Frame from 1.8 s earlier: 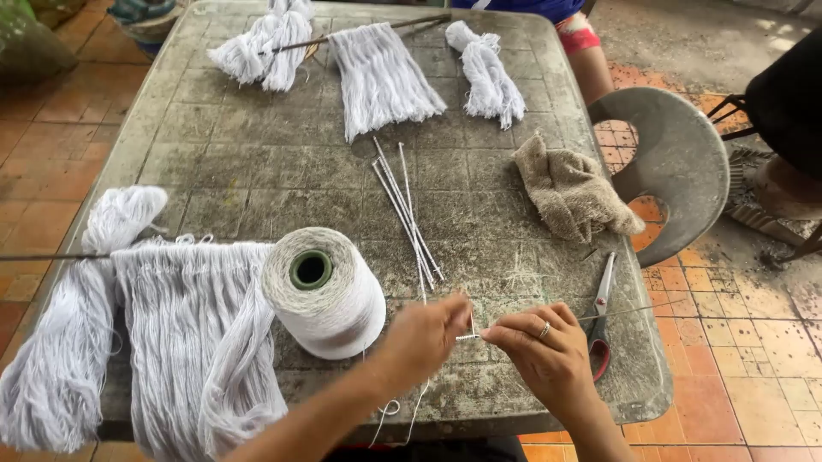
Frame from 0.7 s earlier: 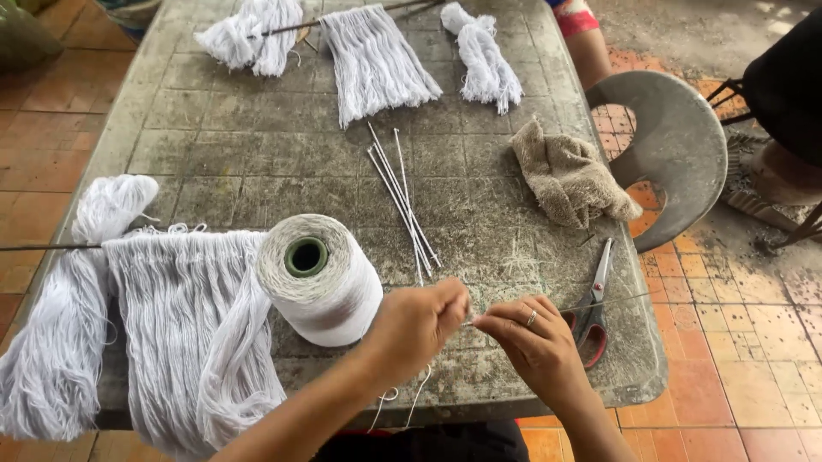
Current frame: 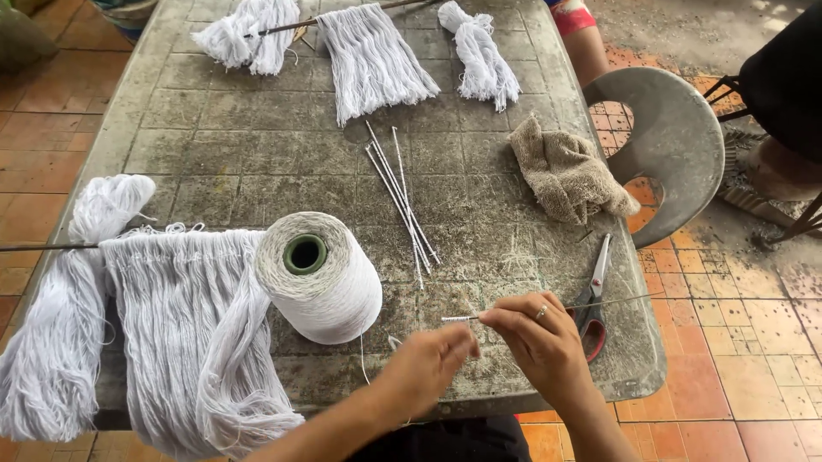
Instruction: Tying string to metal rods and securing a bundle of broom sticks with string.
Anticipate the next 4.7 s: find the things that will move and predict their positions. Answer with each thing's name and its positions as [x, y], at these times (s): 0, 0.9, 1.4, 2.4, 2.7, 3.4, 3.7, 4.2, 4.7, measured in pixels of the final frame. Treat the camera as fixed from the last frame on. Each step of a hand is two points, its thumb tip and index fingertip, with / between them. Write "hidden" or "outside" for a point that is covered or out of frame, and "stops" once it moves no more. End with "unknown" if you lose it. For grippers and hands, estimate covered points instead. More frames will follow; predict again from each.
thin metal rod: [555, 308] [555, 313] [550, 311] [548, 305] [546, 320] [552, 320] [545, 341] [554, 332] [567, 342]
white string: [473, 336] [468, 328] [457, 318] [467, 326] [467, 303] [484, 336] [480, 315] [481, 304] [488, 316]
left hand: [475, 346]/[475, 364] [465, 327]/[471, 341] [450, 321]/[460, 325] [468, 333]/[467, 352] [464, 284]/[449, 305] [492, 357]/[475, 377] [475, 282]/[473, 303] [476, 285]/[470, 305] [474, 309]/[469, 333]
right hand: [489, 323]/[484, 316] [487, 321]/[487, 318] [486, 324]/[483, 316] [487, 320]/[483, 315] [475, 335]/[479, 328] [515, 325]/[504, 328] [500, 353]/[506, 355] [516, 340]/[508, 348] [516, 354]/[519, 360]

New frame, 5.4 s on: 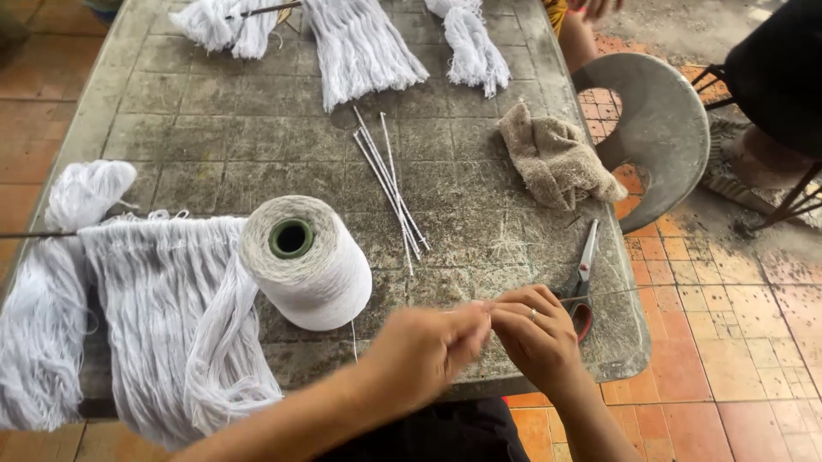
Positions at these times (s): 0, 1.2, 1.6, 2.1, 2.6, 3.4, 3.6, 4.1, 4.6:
thin metal rod: [550, 302] [551, 324] [520, 324] [489, 346] [453, 292] [451, 267] [448, 254] [439, 242] [449, 260]
white string: [485, 316] [474, 320] [410, 375] [400, 398] [409, 390] [414, 379] [415, 378] [413, 379] [408, 382]
left hand: [486, 333]/[463, 349] [480, 289]/[453, 314] [439, 331]/[480, 315] [454, 391]/[447, 391] [464, 311]/[468, 304] [461, 309]/[461, 303] stops
right hand: [493, 317]/[488, 316] [491, 339]/[503, 351] [490, 344]/[473, 343] [462, 381]/[456, 376] [452, 325]/[465, 302] [451, 336]/[465, 316] [458, 325]/[456, 331] [461, 320]/[459, 337] [467, 321]/[454, 338]

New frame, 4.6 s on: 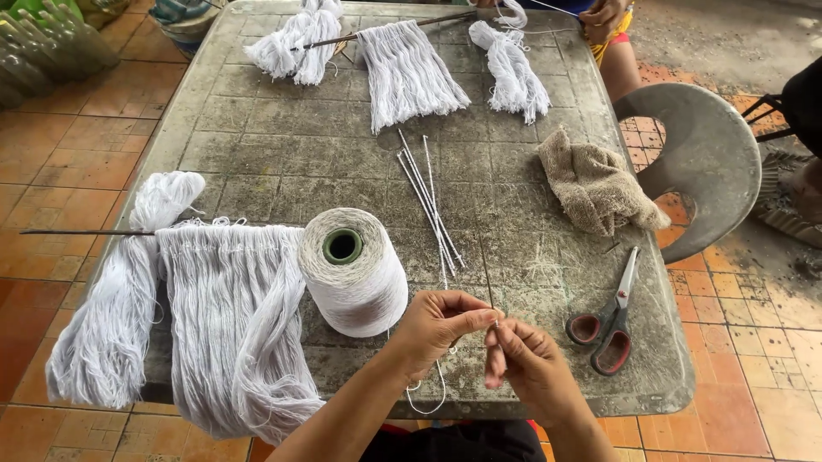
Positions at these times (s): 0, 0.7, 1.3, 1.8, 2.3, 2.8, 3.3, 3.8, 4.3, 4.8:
thin metal rod: [487, 269] [497, 272] [489, 285] [488, 292] [484, 283] [478, 273] [477, 278] [481, 273] [496, 304] [509, 295]
white string: [442, 382] [445, 381] [448, 383] [458, 366] [457, 366] [458, 365] [453, 365] [449, 366] [451, 377] [464, 366]
left hand: [493, 317]/[495, 316] [503, 316]/[513, 313] [510, 327]/[488, 327] [509, 323]/[489, 326] [506, 323]/[481, 322] [499, 325]/[502, 311] [499, 323]/[493, 320] [488, 318]/[508, 299] [519, 326]/[493, 330] [515, 327]/[516, 323]
right hand: [501, 329]/[488, 345] [504, 332]/[492, 341] [505, 341]/[495, 368] [506, 340]/[499, 369] [507, 346]/[502, 372] [508, 352]/[505, 380] [503, 347]/[501, 378] [510, 350]/[506, 379] [496, 345]/[502, 342] [526, 334]/[516, 345]

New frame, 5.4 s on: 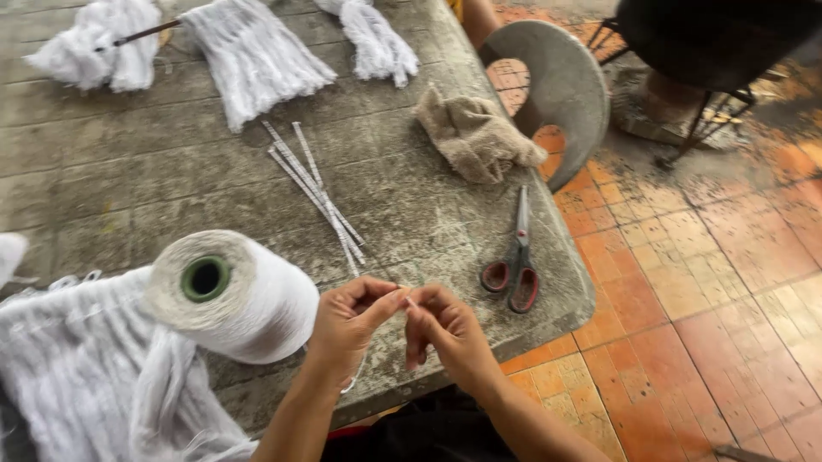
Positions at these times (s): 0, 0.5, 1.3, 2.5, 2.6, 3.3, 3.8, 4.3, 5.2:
thin metal rod: [396, 282] [374, 269] [363, 278] [366, 280] [366, 289] [384, 288] [390, 282] [397, 293] [385, 301]
white string: [352, 382] [393, 307] [391, 316] [356, 348] [356, 338] [401, 316] [399, 301] [401, 308] [390, 318]
left hand: [404, 297]/[404, 298] [395, 295]/[381, 304] [395, 298]/[368, 312] [378, 300]/[394, 296] [383, 298]/[361, 316] [404, 306]/[392, 317] [394, 304]/[402, 296] [399, 310]/[407, 307] [402, 310]/[380, 318]
right hand: [410, 309]/[407, 312] [412, 309]/[407, 338] [405, 326]/[410, 358] [414, 330]/[420, 364] [410, 338]/[417, 369] [394, 327]/[399, 324] [417, 306]/[405, 324] [409, 316]/[411, 326] [406, 322]/[401, 346]

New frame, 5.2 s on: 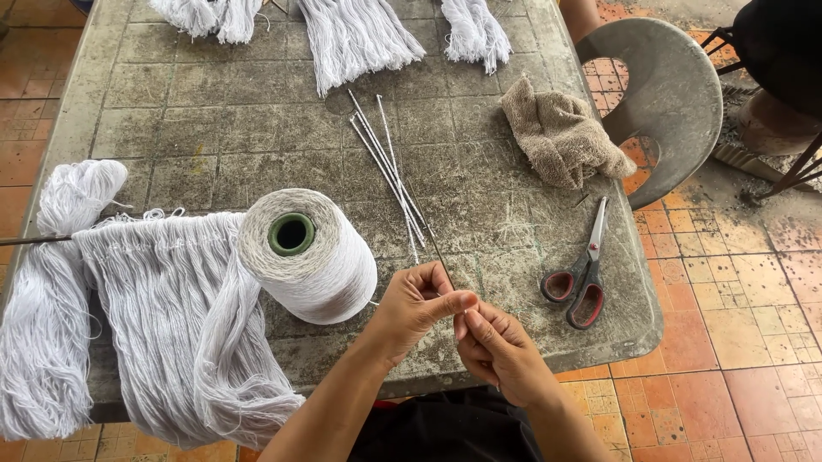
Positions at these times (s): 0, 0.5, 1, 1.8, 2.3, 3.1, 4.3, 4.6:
thin metal rod: [455, 290] [452, 293] [454, 294] [470, 296] [465, 304] [465, 304] [464, 309] [459, 313]
white string: [460, 308] [458, 305] [450, 289] [469, 297] [463, 304] [463, 300] [463, 307] [457, 311]
left hand: [474, 302]/[448, 306] [459, 293]/[437, 297] [447, 281]/[427, 291] [466, 296]/[477, 289] [467, 298]/[463, 308] [461, 293]/[474, 292] [462, 296]/[454, 285] [463, 299]/[436, 301]
right hand: [471, 315]/[461, 338] [473, 319]/[466, 346] [478, 319]/[473, 348] [478, 309]/[471, 319] [471, 309]/[460, 334] [478, 317]/[472, 346] [478, 323]/[476, 357] [470, 325]/[470, 358]

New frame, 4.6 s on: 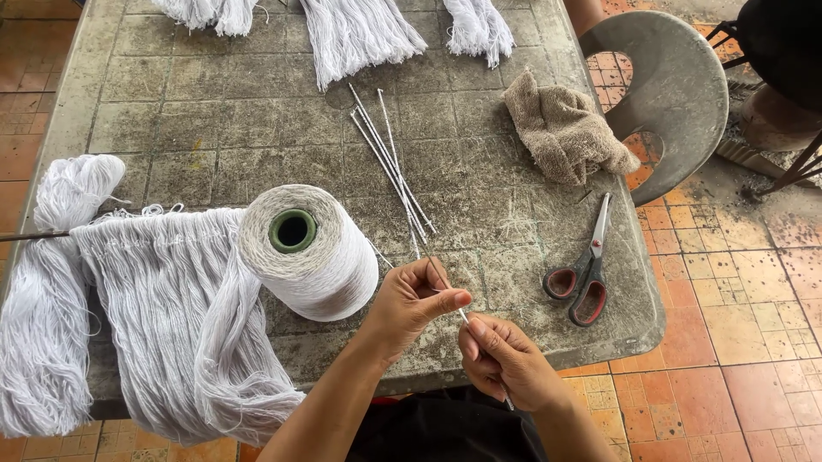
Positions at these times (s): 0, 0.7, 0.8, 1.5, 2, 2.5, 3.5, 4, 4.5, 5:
thin metal rod: [462, 312] [477, 284] [478, 286] [486, 290] [484, 312] [479, 307] [459, 320] [460, 319] [469, 300] [495, 294]
white string: [460, 309] [465, 275] [465, 280] [473, 286] [478, 294] [471, 292] [452, 312] [453, 310] [448, 289] [468, 298]
left hand: [466, 298]/[439, 299] [452, 289]/[458, 280] [460, 293]/[464, 287] [465, 296]/[469, 295] [473, 292]/[483, 291] [466, 294]/[478, 283] [463, 302]/[438, 303] [456, 300]/[444, 300] [458, 299]/[454, 293] [465, 313]/[476, 307]
right hand: [473, 324]/[473, 357] [477, 303]/[476, 281] [477, 300]/[477, 280] [487, 297]/[487, 297] [481, 307]/[477, 325] [480, 303]/[470, 319] [466, 317]/[463, 348] [466, 318]/[462, 347] [454, 306]/[452, 320] [487, 298]/[479, 295]

